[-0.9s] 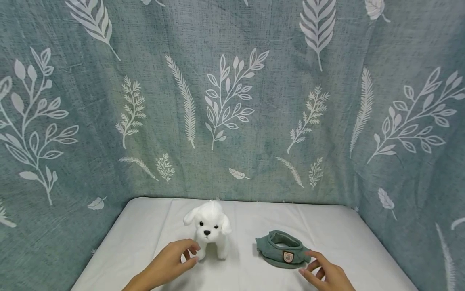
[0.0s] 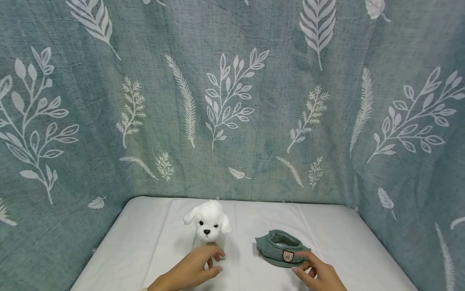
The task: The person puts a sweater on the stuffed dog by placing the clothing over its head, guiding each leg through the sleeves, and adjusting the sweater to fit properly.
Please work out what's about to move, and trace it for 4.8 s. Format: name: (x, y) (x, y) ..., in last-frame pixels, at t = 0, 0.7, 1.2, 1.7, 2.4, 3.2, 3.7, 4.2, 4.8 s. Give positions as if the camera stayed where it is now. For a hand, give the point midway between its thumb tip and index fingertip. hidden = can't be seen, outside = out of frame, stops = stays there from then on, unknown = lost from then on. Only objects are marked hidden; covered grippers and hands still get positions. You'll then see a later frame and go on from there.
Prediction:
left hand: (230, 258) (250, 255) (259, 250) (268, 244) (274, 238) (278, 238) (278, 243) stops
right hand: (297, 257) (295, 254) (294, 250) (296, 247) (295, 241) (295, 243) (295, 250) stops

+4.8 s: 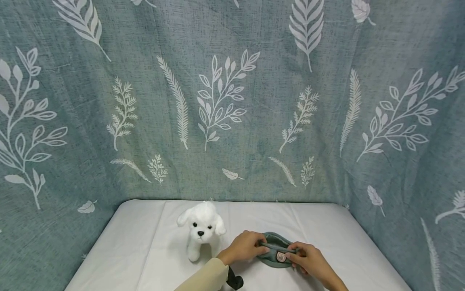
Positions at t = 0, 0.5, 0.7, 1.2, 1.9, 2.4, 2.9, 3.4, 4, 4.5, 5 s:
small green sweater with patch: (276, 251) (276, 250) (276, 250) (275, 248) (276, 244) (276, 240) (275, 236) (273, 231) (270, 227) (265, 223) (259, 219)
left hand: (272, 244) (273, 242) (273, 242) (271, 240) (272, 236) (271, 232) (270, 226) (269, 223) (265, 218) (260, 214) (255, 211)
right hand: (288, 249) (289, 246) (289, 246) (288, 243) (289, 240) (289, 235) (289, 230) (288, 226) (286, 222) (280, 218) (275, 215)

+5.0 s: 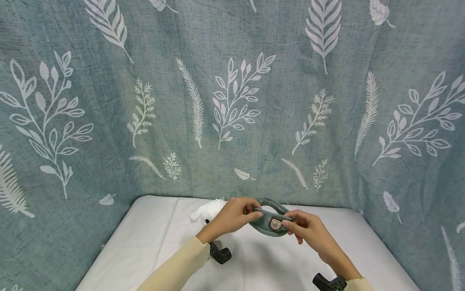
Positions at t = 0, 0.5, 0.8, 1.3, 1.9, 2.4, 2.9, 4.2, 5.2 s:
small green sweater with patch: (270, 219) (261, 215) (256, 212) (248, 209) (241, 206) (231, 203) (224, 204) (216, 219) (216, 223)
left hand: (266, 210) (256, 205) (251, 203) (244, 200) (236, 196) (228, 194) (221, 196) (214, 205) (218, 207)
right hand: (287, 216) (277, 212) (271, 210) (264, 207) (256, 203) (248, 202) (240, 202) (229, 209) (230, 204)

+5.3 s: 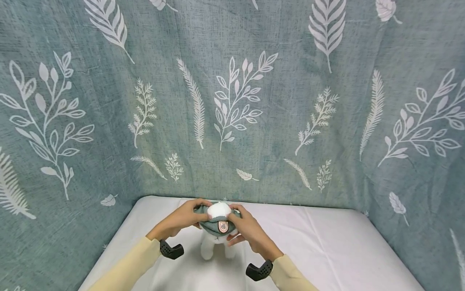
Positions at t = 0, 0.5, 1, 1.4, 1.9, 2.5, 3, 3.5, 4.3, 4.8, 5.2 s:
small green sweater with patch: (218, 226) (218, 229) (218, 231) (218, 230) (219, 235) (219, 234) (219, 236) (219, 233) (219, 242) stops
left hand: (219, 209) (214, 211) (214, 213) (216, 212) (217, 218) (217, 219) (216, 220) (218, 219) (218, 223) stops
right hand: (233, 208) (235, 213) (235, 218) (233, 216) (234, 219) (235, 217) (236, 221) (236, 222) (231, 223) stops

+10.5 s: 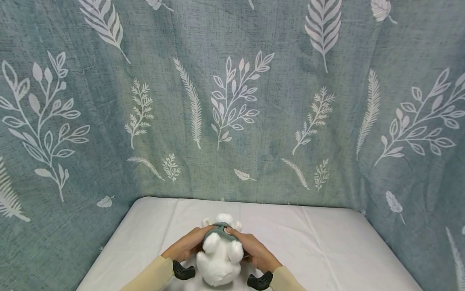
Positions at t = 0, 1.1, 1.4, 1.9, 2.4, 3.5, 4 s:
small green sweater with patch: (222, 231) (231, 232) (228, 231) (227, 230) (230, 232) (231, 240) (232, 242)
left hand: (223, 228) (230, 235) (231, 244) (235, 240) stops
right hand: (233, 232) (242, 228) (240, 235) (240, 236) (243, 235) (250, 235) (246, 237)

